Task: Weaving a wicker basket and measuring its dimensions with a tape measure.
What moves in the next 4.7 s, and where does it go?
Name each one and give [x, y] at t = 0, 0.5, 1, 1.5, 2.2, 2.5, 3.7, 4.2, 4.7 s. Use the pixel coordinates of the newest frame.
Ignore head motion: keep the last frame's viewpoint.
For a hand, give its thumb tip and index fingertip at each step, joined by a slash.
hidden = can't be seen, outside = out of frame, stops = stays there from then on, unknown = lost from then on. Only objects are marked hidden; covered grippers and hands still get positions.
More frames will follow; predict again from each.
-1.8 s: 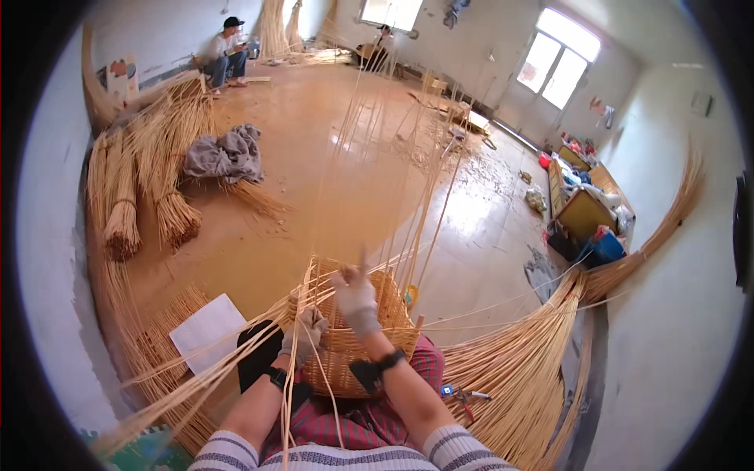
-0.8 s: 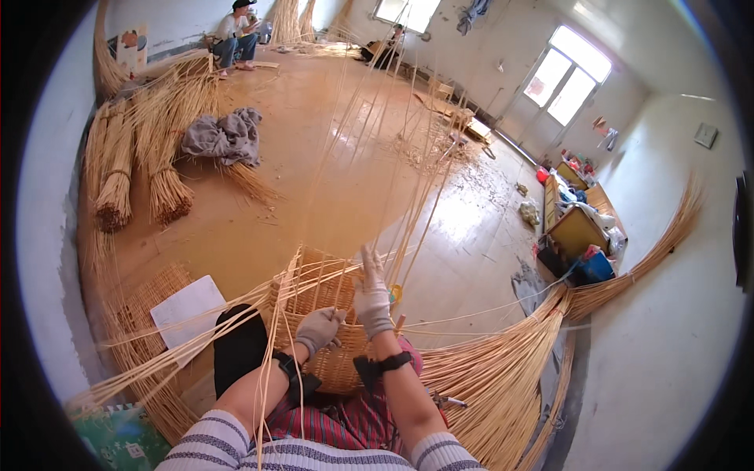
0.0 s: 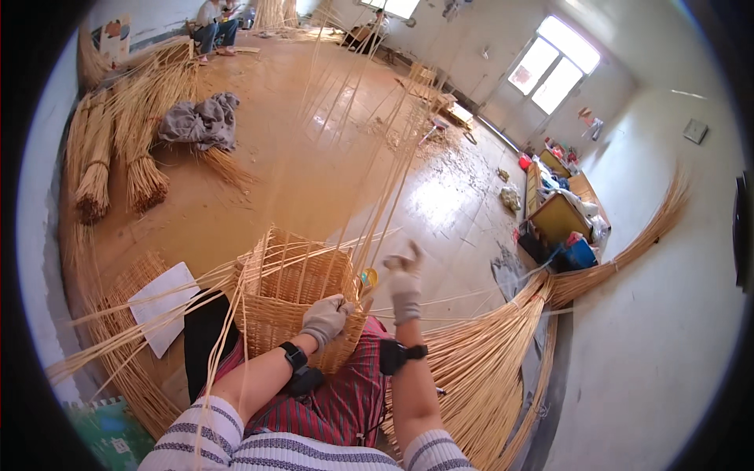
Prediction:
left hand: [349, 308]/[345, 310] [364, 338]/[368, 300] [315, 295]/[321, 295] [357, 317]/[352, 282] [224, 325]/[228, 304] [192, 263]/[207, 266] [259, 298]/[248, 282] [250, 297]/[243, 285] [284, 303]/[283, 296]
right hand: [398, 257]/[405, 243] [418, 313]/[425, 305] [354, 311]/[366, 297] [362, 301]/[370, 300] [198, 404]/[194, 381] [304, 316]/[297, 328] [263, 230]/[266, 215] [295, 279]/[318, 255] [338, 322]/[345, 321]

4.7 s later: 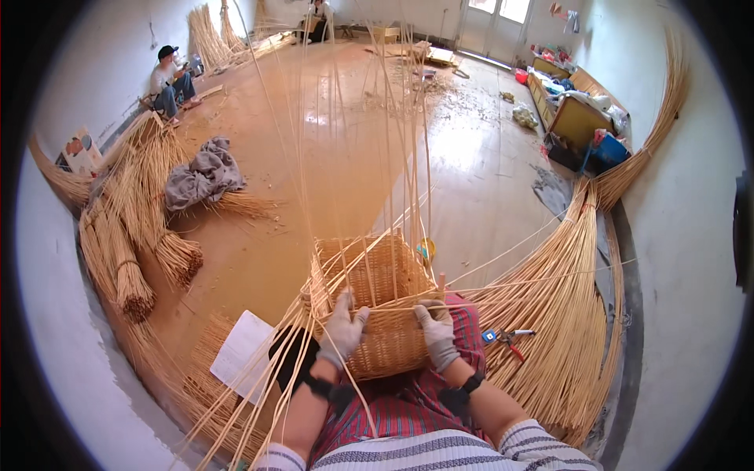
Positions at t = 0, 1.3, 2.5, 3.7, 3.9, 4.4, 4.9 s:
left hand: [358, 311]/[354, 305] [403, 291]/[396, 299] [310, 339]/[300, 320] [344, 324]/[328, 292] [345, 307]/[342, 306] [351, 304]/[342, 312] [388, 292]/[387, 300]
right hand: [416, 307]/[422, 303] [426, 248]/[430, 224] [304, 260]/[301, 264] [406, 301]/[405, 300] [388, 287]/[390, 280] [408, 306]/[405, 301] [409, 277]/[417, 266]

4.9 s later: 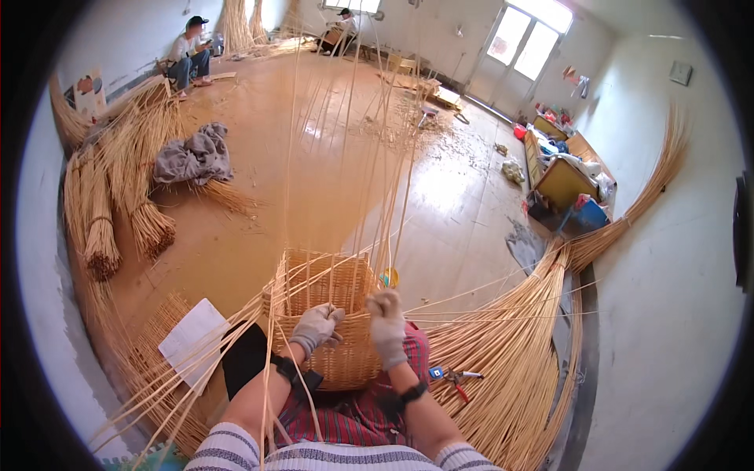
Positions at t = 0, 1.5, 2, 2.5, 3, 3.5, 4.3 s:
left hand: [345, 309]/[342, 316] [342, 351]/[345, 329] [252, 327]/[247, 324] [259, 351]/[260, 347] [256, 361]/[258, 354] [263, 332]/[262, 325] [261, 333]/[262, 323]
right hand: [368, 299]/[377, 290] [400, 303]/[401, 294] [292, 371]/[280, 363] [240, 383]/[225, 368] [239, 402]/[227, 388] [229, 353]/[214, 341] [244, 356]/[240, 347]

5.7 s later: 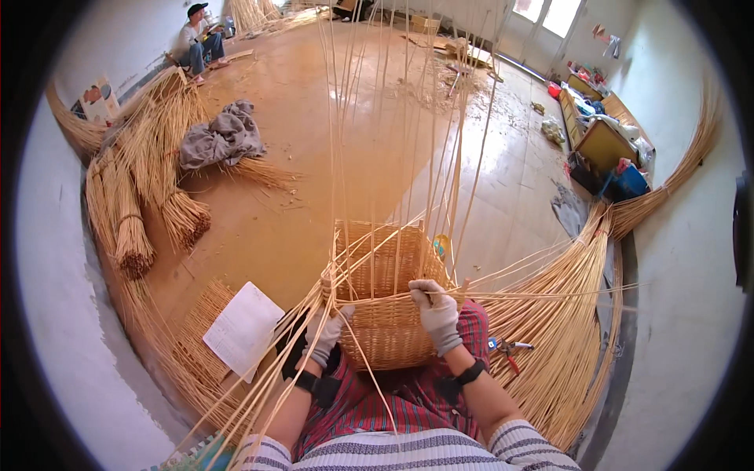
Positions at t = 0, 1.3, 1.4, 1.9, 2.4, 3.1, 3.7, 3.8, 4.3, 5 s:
left hand: [350, 314]/[331, 299] [349, 316]/[344, 302] [374, 295]/[372, 289] [386, 289]/[374, 277] [425, 286]/[414, 291] [313, 308]/[316, 310] [323, 320]/[310, 305] [320, 318]/[309, 302] [319, 319]/[307, 300] [355, 320]/[342, 294]
right hand: [415, 291]/[415, 286] [430, 301]/[432, 296] [431, 296]/[433, 292] [457, 302]/[460, 295] [476, 294]/[489, 273] [324, 364]/[315, 359] [324, 249]/[352, 257] [329, 245]/[365, 259] [327, 253]/[332, 237] [408, 293]/[402, 293]

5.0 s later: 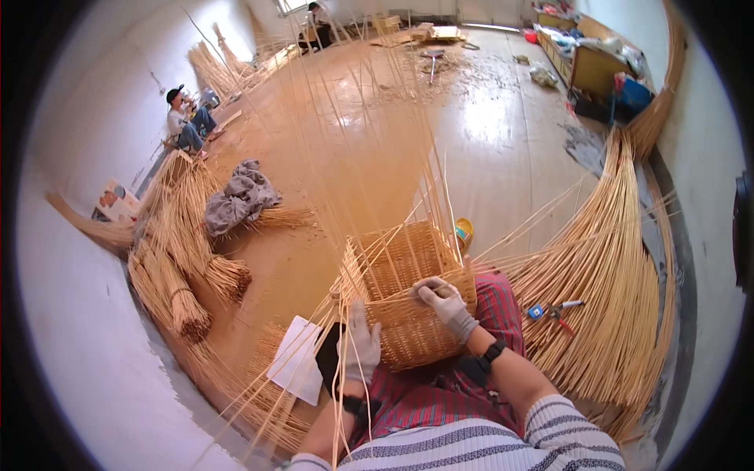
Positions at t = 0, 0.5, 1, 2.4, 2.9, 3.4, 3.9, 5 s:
left hand: [377, 323]/[358, 302] [375, 295]/[373, 297] [377, 285]/[371, 276] [440, 283]/[437, 272] [458, 251]/[454, 239] [346, 326]/[341, 328] [361, 318]/[347, 313] [365, 303]/[350, 288]
right hand: [420, 285]/[415, 287] [382, 262]/[374, 245] [447, 273]/[450, 273] [469, 249]/[469, 225] [459, 256]/[471, 253] [356, 370]/[344, 354] [320, 350]/[317, 341] [349, 265]/[337, 242]

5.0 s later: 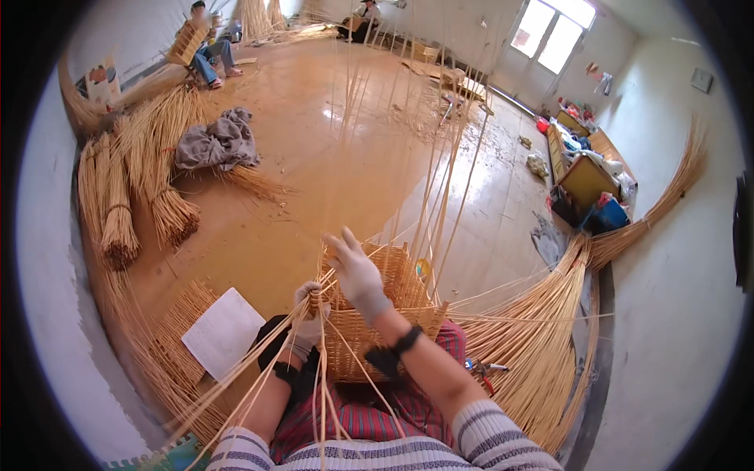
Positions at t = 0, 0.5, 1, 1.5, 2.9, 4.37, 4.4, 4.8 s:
square wicker basket in progress: [377, 312] [374, 310] [373, 294] [378, 312] [379, 310] [373, 310] stops
left hand: [330, 306]/[318, 286] [322, 318]/[315, 313] [366, 300]/[360, 298] [400, 334]/[406, 297] [318, 334]/[313, 320] [376, 329]/[386, 298] [375, 327]/[385, 297] [417, 321]/[429, 300]
right hand: [335, 264]/[333, 238] [417, 312]/[409, 310] [360, 260]/[368, 235] [423, 279]/[428, 258] [344, 385]/[336, 365] [425, 273]/[438, 247] [434, 278]/[450, 254] [456, 286]/[468, 262]

